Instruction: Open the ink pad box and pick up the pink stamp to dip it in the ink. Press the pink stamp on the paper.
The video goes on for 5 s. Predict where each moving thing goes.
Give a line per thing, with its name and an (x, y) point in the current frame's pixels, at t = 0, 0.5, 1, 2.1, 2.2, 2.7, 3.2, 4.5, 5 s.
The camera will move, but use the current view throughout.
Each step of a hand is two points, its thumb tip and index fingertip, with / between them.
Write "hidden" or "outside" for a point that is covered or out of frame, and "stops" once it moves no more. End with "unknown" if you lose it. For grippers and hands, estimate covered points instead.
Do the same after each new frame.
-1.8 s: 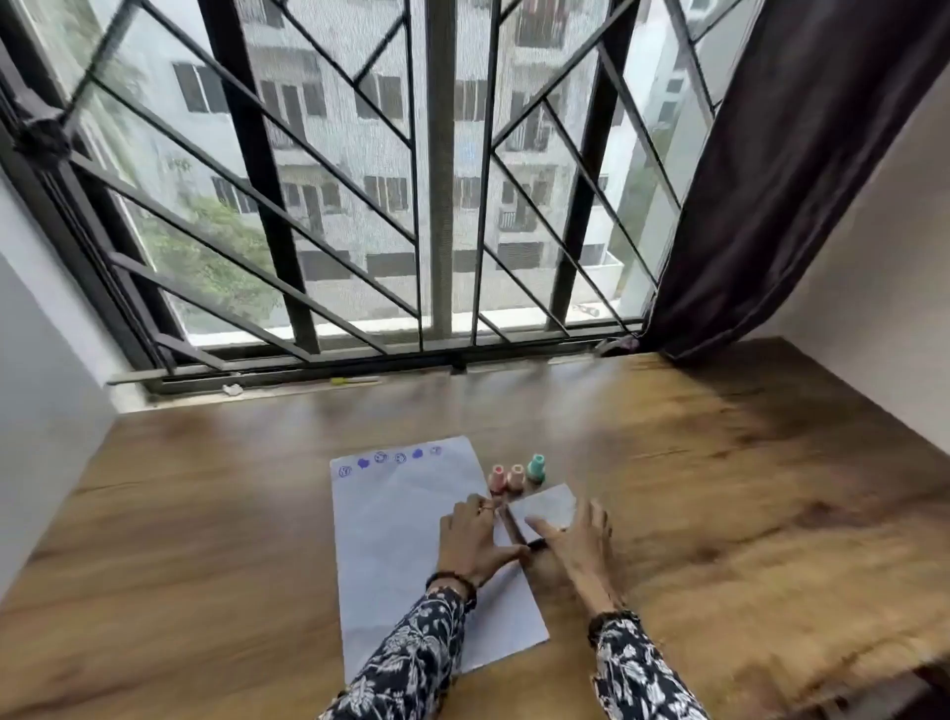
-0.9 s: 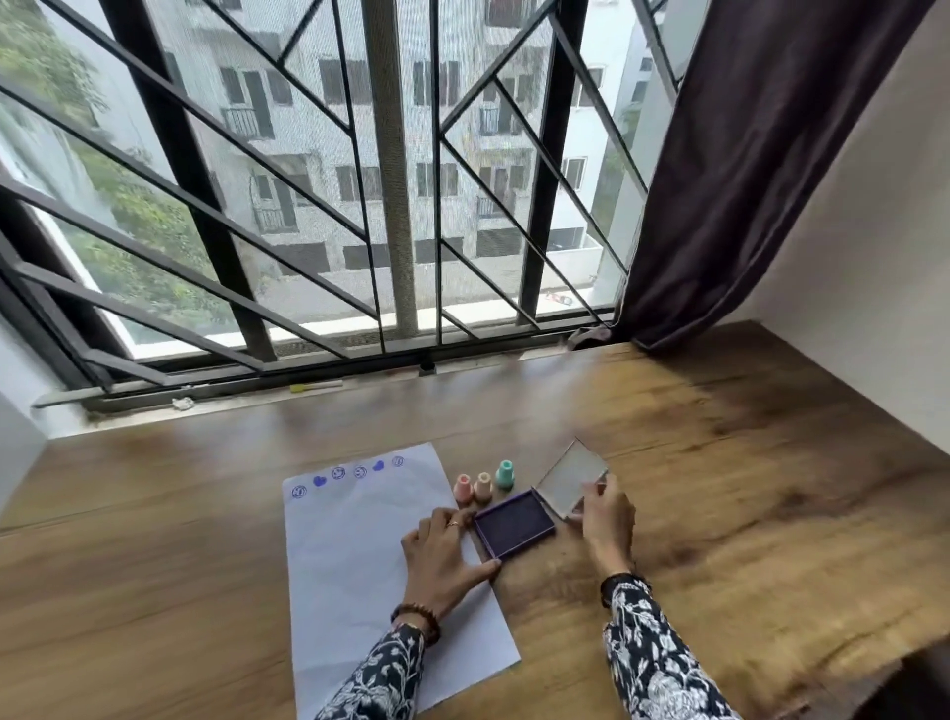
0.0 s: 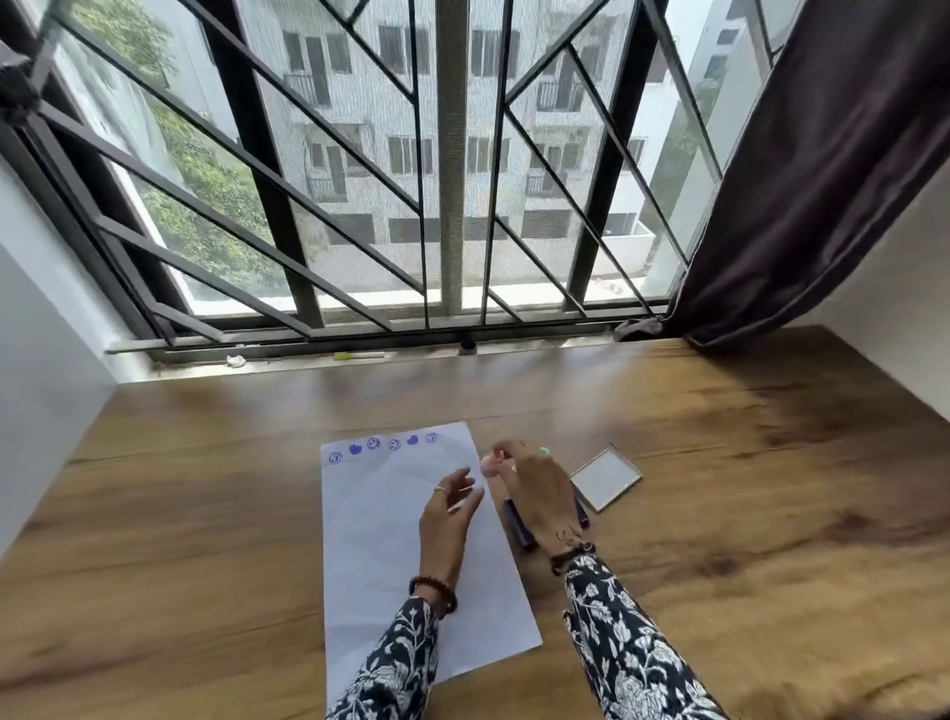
pink stamp: (493, 465) (524, 487) (553, 491) (537, 513) (532, 512) (534, 520) (541, 512) (438, 452) (439, 453)
white sheet of paper: (417, 549) (417, 549) (417, 549) (417, 549) (417, 549) (417, 549) (417, 549) (406, 578) (411, 577)
left hand: (477, 490)/(469, 470) (514, 490)/(517, 475) (502, 489)/(504, 471) (531, 539)/(508, 481) (531, 538)/(508, 481) (530, 538)/(507, 481) (519, 539)/(492, 464) (421, 488)/(387, 442) (417, 488)/(388, 444)
right hand: (496, 457)/(492, 456) (514, 487)/(514, 470) (564, 488)/(552, 489) (536, 505)/(530, 502) (530, 505)/(527, 500) (533, 508)/(528, 504) (536, 506)/(538, 507) (432, 440)/(437, 443) (438, 440)/(437, 443)

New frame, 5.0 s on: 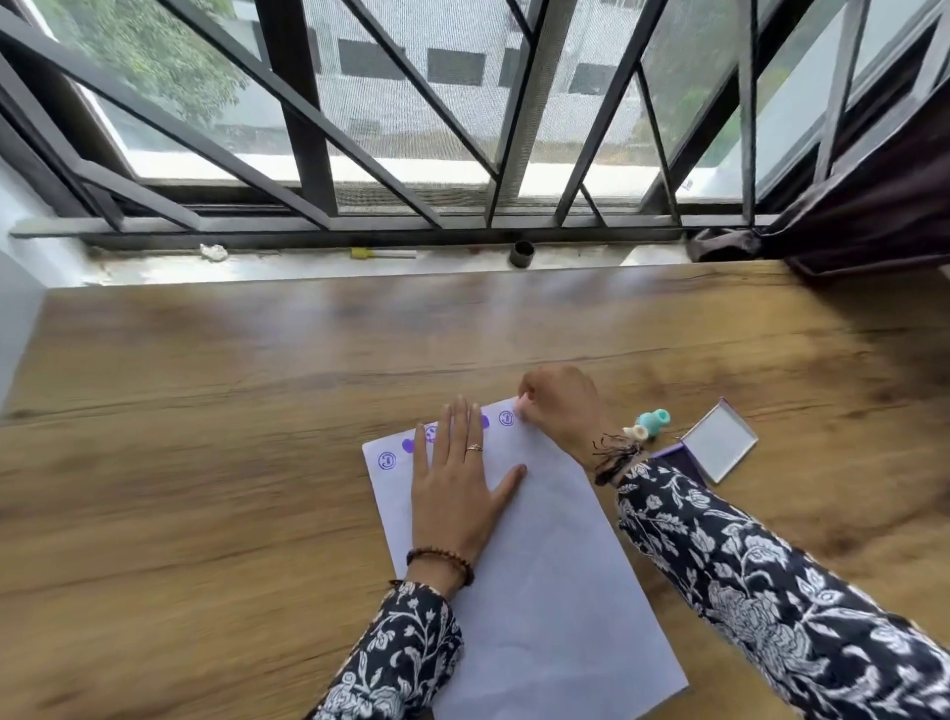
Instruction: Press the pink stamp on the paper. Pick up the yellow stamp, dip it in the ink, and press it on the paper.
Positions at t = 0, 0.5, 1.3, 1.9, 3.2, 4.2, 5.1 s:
pink stamp: (522, 405) (529, 399) (704, 436) (698, 438) (578, 404) stops
pale yellow stamp: (635, 435) (635, 435) (635, 435) (635, 435) (630, 440) (699, 462) (694, 476)
pink stamp cap with smiley: hidden hidden (601, 441) (646, 433) hidden hidden hidden
yellow stamp cap with heart: hidden hidden hidden hidden hidden (708, 446) (583, 448)
left hand: (519, 462)/(468, 399) (519, 460)/(470, 398) (613, 448)/(610, 413) (647, 441)/(661, 431) (573, 438)/(576, 420) (721, 458)/(687, 379) (590, 456)/(576, 415)
right hand: (532, 395)/(524, 394) (530, 398)/(528, 395) (728, 443)/(714, 439) (704, 448)/(720, 427) (631, 410)/(619, 389) (703, 438)/(688, 435) (698, 468)/(701, 476)

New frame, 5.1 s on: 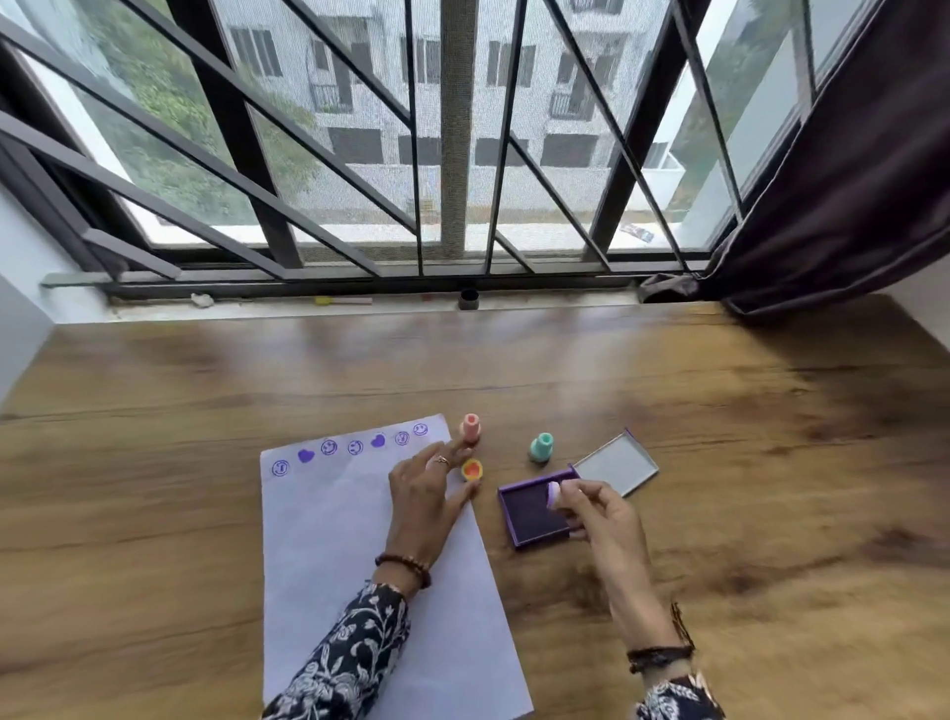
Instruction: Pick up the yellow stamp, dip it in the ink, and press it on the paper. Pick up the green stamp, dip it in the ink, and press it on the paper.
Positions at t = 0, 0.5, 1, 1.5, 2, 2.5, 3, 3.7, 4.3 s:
pale yellow stamp: (561, 496) (530, 510) (527, 505) (430, 495) (282, 505) (283, 503) (329, 467) (529, 474) (520, 476)
yellow stamp cap with heart: (472, 469) (474, 466) (474, 466) (474, 466) (474, 466) (474, 466) (474, 466) (473, 462) (496, 472)
left hand: (475, 476)/(464, 436) (524, 537)/(512, 475) (527, 539)/(518, 479) (288, 539)/(282, 471) (300, 565)/(261, 480) (301, 565)/(257, 478) (303, 569)/(256, 478) (480, 463)/(473, 429) (490, 473)/(502, 474)
right hand: (559, 486)/(557, 492) (521, 512)/(528, 513) (527, 492)/(529, 489) (427, 499)/(418, 487) (273, 493)/(280, 493) (279, 482)/(288, 491) (329, 464)/(321, 463) (535, 479)/(526, 474) (514, 480)/(521, 462)

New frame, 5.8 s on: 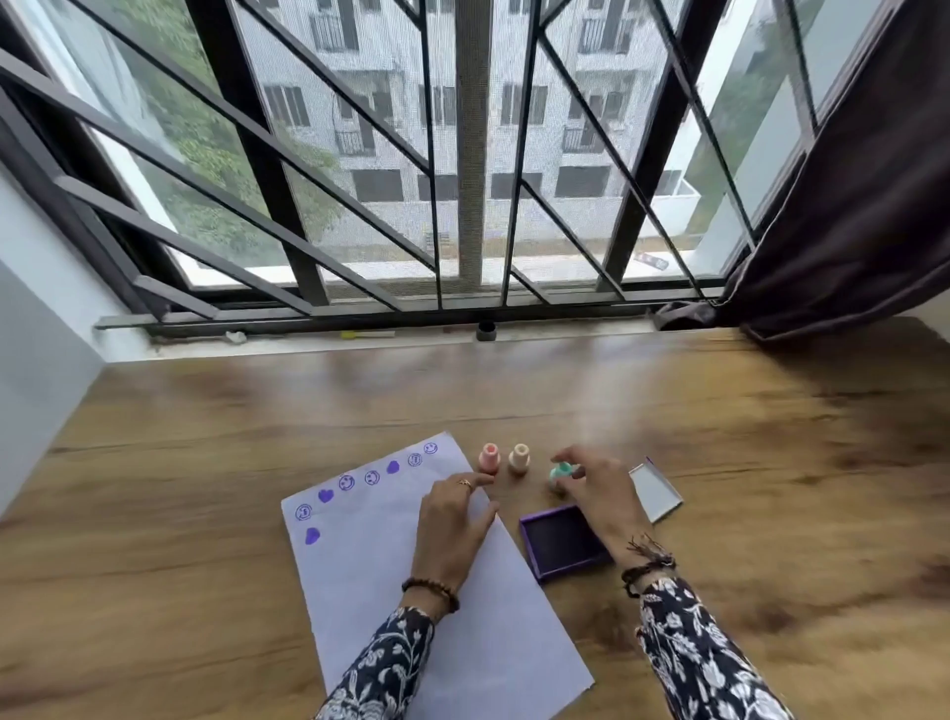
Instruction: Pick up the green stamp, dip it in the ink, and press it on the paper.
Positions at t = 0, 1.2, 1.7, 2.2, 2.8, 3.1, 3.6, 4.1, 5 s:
green stamp: (561, 475) (568, 520) (556, 547) (551, 543) (415, 540) (332, 515) (326, 516) (399, 512) (548, 504)
left hand: (495, 498)/(495, 475) (508, 526)/(506, 486) (549, 572)/(531, 505) (547, 570)/(534, 507) (358, 560)/(327, 496) (323, 590)/(292, 504) (321, 589)/(290, 505) (321, 587)/(288, 504) (500, 530)/(503, 499)
right hand: (551, 477)/(550, 457) (577, 516)/(568, 512) (550, 546)/(551, 535) (558, 533)/(550, 522) (400, 542)/(408, 531) (321, 515)/(332, 502) (333, 509)/(332, 500) (334, 501)/(324, 509) (550, 501)/(545, 499)

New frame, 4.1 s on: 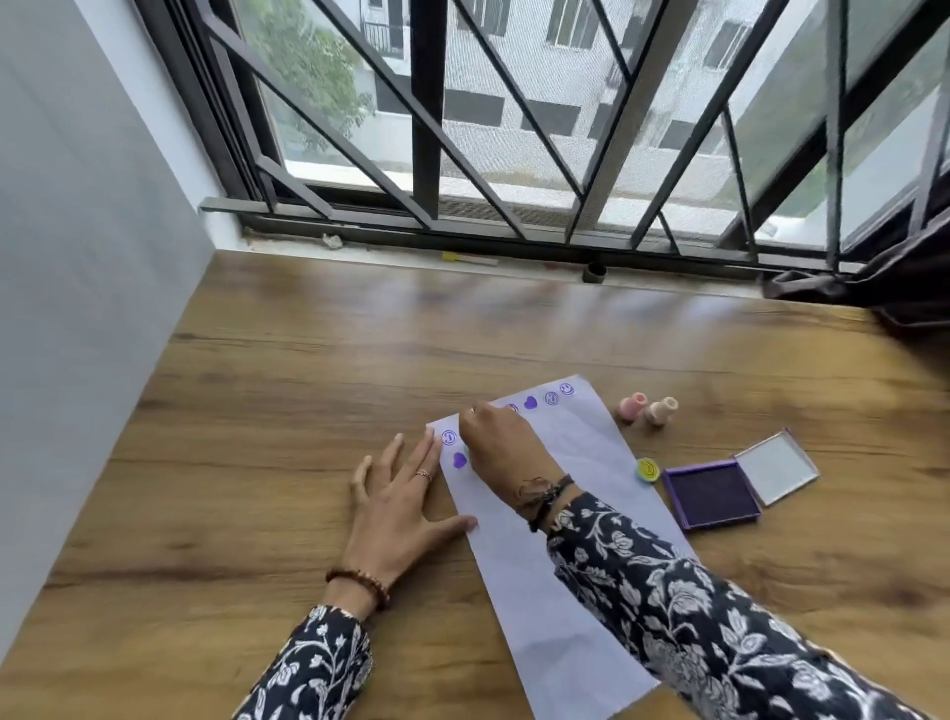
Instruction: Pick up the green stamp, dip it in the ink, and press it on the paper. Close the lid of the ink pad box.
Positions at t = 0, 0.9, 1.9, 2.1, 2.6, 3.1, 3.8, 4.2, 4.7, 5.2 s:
white ink pad lid: (776, 468) (776, 468) (776, 468) (776, 468) (776, 468) (776, 468) (753, 465) (749, 461) (731, 473) (702, 478)
purple ink pad: (711, 494) (711, 494) (711, 494) (711, 494) (711, 494) (711, 494) (721, 497) (718, 495) (704, 499) (693, 502)
green stamp: (556, 449) (724, 462) (703, 460) (736, 447) (705, 443) (709, 427) (695, 410) stops
green stamp cap with smiley: (647, 469) (647, 472) (649, 451) (654, 442) (676, 440) hidden hidden hidden hidden hidden
left hand: (476, 510)/(438, 426) (656, 481)/(656, 450) (662, 461)/(662, 452) (660, 442)/(670, 436) (682, 443)/(684, 431) (688, 458)/(682, 421) (688, 529)/(663, 459) stops
right hand: (488, 430)/(473, 435) (725, 460)/(723, 458) (700, 454)/(696, 433) (732, 434)/(733, 425) (711, 444)/(710, 426) (701, 421)/(712, 414) (770, 444)/(761, 437) (806, 468)/(811, 468) (727, 496)/(750, 484) (690, 499)/(717, 473)

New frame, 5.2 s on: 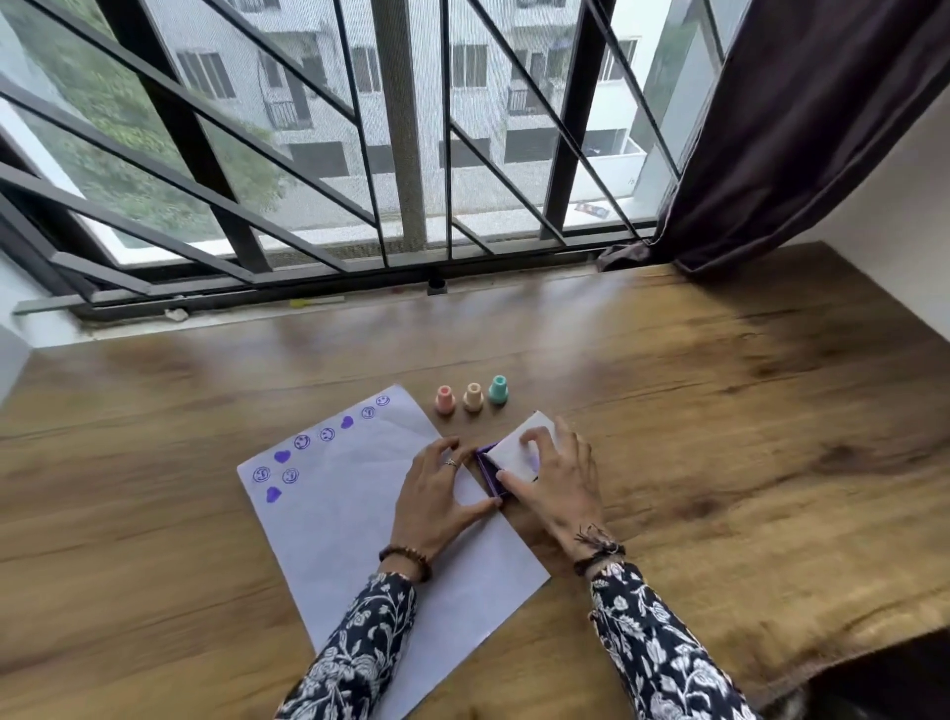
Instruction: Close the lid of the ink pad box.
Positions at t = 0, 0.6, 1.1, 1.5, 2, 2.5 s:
purple ink pad: (497, 472) (509, 450) (511, 445) stops
left hand: (500, 497)/(473, 441) (490, 492)/(472, 445) (495, 493)/(477, 447) (497, 495)/(477, 446) (498, 493)/(474, 441) (500, 496)/(460, 417)

